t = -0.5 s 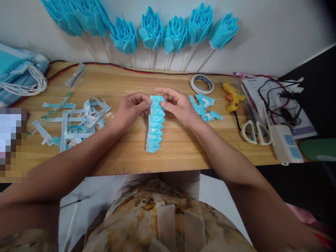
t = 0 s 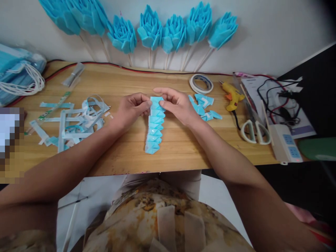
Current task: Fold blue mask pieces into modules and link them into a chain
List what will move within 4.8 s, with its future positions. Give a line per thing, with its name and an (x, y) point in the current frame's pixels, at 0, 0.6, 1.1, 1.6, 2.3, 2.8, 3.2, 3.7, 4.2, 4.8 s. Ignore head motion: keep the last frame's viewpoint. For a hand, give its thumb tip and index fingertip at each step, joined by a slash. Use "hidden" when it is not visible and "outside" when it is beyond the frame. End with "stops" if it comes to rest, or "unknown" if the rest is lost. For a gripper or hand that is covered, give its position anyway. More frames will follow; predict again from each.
chain of folded blue mask modules: (155, 125) (156, 124) (155, 125) (154, 124) (154, 121) (156, 120) (154, 115) (156, 112) (157, 107) (154, 102)
left hand: (153, 103)/(150, 108) (154, 101)/(149, 107) (154, 101)/(149, 108) (154, 99)/(148, 106) (152, 98)/(147, 106) (157, 101)/(150, 108) (151, 95)/(146, 105) (154, 100)/(148, 107) (149, 88)/(148, 106) (151, 95)/(148, 104)
right hand: (156, 103)/(151, 91) (155, 103)/(151, 92) (158, 97)/(154, 89) (157, 97)/(153, 88) (160, 93)/(154, 88) (157, 98)/(154, 87) (156, 99)/(152, 89) (158, 96)/(154, 88) (155, 101)/(154, 96) (162, 91)/(155, 89)

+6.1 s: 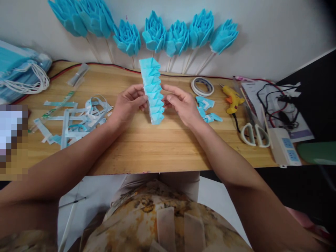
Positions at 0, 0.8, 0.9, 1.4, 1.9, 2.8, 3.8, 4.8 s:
left hand: (152, 95)/(148, 92) (155, 104)/(153, 93) (153, 104)/(151, 92) (156, 100)/(155, 93) (157, 103)/(152, 91) (159, 109)/(154, 90) (156, 109)/(154, 89) (156, 109)/(157, 91)
right hand: (164, 93)/(159, 87) (160, 101)/(157, 91) (161, 99)/(157, 91) (159, 100)/(156, 91) (163, 94)/(157, 89) (157, 102)/(153, 97) (160, 100)/(155, 94) (162, 98)/(158, 96)

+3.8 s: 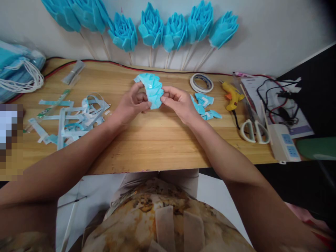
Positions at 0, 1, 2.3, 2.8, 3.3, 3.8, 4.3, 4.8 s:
chain of folded blue mask modules: (152, 87) (155, 86) (157, 89) (160, 93) stops
left hand: (154, 106)/(152, 86) (154, 107)/(155, 88) (139, 72)/(146, 73) (146, 75)/(152, 79) (151, 76)/(153, 80) (146, 105)/(148, 108) (144, 113)/(149, 117) (144, 112)/(148, 115)
right hand: (158, 97)/(153, 91) (160, 96)/(156, 93) (163, 105)/(160, 85) (160, 107)/(157, 86) (160, 111)/(154, 89) (160, 110)/(154, 90) (159, 111)/(152, 91) (206, 48)/(199, 64)

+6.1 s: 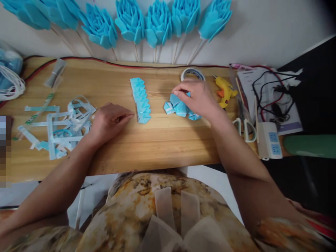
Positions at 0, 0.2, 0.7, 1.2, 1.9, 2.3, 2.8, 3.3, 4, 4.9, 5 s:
folded blue mask module: (175, 98) (175, 98) (177, 102) (170, 98) (160, 108) (160, 107) (160, 109) (161, 111) (162, 102) (163, 105) (163, 105)
left hand: (132, 116)/(133, 118) (130, 114)/(131, 118) (130, 114)/(129, 118) (158, 112)/(156, 123) (159, 111)/(152, 116) (157, 111)/(152, 117) (160, 111)/(152, 115) (159, 112)/(151, 118) (158, 111)/(155, 112) (156, 114)/(158, 114) (156, 114)/(157, 115)
right hand: (173, 93)/(169, 98) (172, 98)/(168, 93) (177, 97)/(174, 97) (175, 100)/(171, 100) (160, 113)/(163, 112) (161, 113)/(169, 114) (160, 116)/(166, 118) (159, 120)/(163, 121) (161, 109)/(172, 112) (160, 112)/(172, 114) (159, 112)/(173, 114)

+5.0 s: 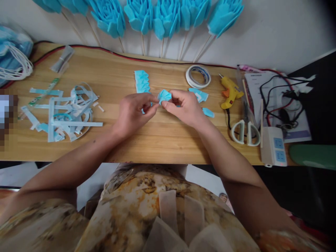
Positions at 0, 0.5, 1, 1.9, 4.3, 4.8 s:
folded blue mask module: (165, 97) (165, 97) (165, 97) (163, 93) (158, 98) (144, 107)
left hand: (157, 106)/(158, 107) (158, 107)/(157, 107) (158, 103)/(156, 106) (73, 97)/(75, 107) (143, 171)/(152, 169) (132, 127)/(130, 111)
right hand: (160, 104)/(174, 107) (161, 104)/(174, 107) (161, 104)/(171, 108) (162, 100)/(167, 105) (154, 105)/(160, 108) (137, 116)/(151, 118)

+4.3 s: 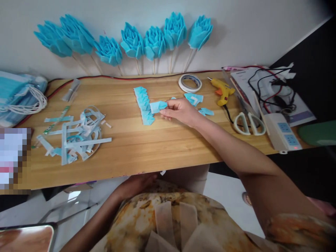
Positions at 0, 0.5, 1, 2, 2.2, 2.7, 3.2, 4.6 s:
folded blue mask module: (159, 106) (148, 116) (146, 120) (153, 133) (152, 131) (150, 128) (149, 127) (150, 125)
left hand: (156, 182)/(165, 178) (140, 135)/(136, 122) (141, 125)/(137, 130) (136, 122)/(143, 123) stops
right hand: (157, 113)/(162, 116) (144, 124)/(156, 125) (149, 123)/(154, 124) (157, 129)/(155, 131) (157, 127)/(155, 131) (155, 124)/(153, 127) (154, 122)/(153, 126) (154, 120)/(152, 124)

